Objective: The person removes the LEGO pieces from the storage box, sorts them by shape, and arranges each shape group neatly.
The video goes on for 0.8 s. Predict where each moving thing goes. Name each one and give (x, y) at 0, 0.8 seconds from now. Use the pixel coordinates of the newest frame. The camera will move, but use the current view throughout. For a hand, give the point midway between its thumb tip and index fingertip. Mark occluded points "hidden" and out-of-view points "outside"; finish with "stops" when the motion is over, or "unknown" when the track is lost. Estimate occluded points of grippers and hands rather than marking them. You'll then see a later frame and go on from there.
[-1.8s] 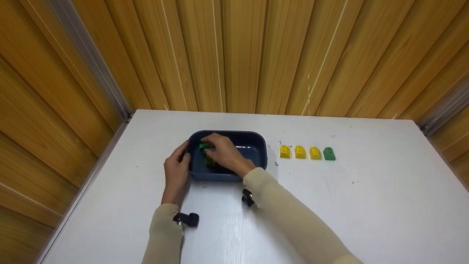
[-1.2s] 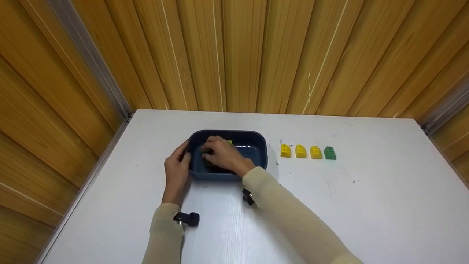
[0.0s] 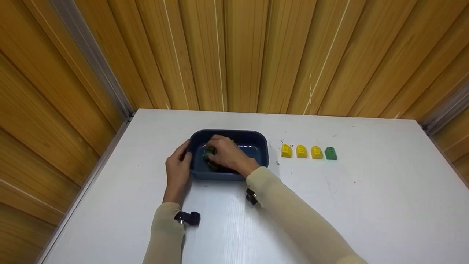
dark green sloped LEGO brick: (208, 153) (221, 150)
right hand: (210, 154) (222, 154)

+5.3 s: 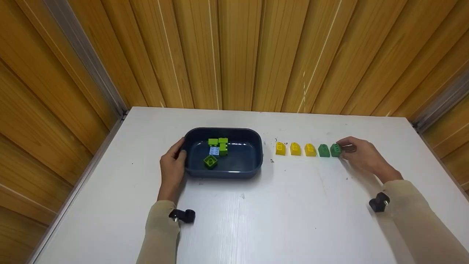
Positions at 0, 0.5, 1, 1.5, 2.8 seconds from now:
right hand: (344, 152) (343, 153) (342, 148) (328, 144) unknown

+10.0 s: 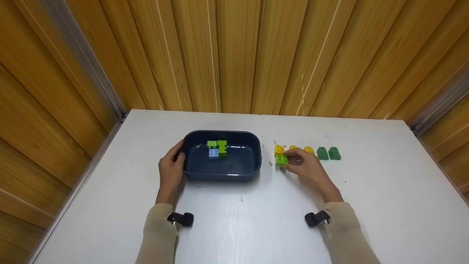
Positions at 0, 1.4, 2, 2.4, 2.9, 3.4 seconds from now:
right hand: (288, 163) (286, 167) (288, 164) (289, 158) (279, 150) unknown

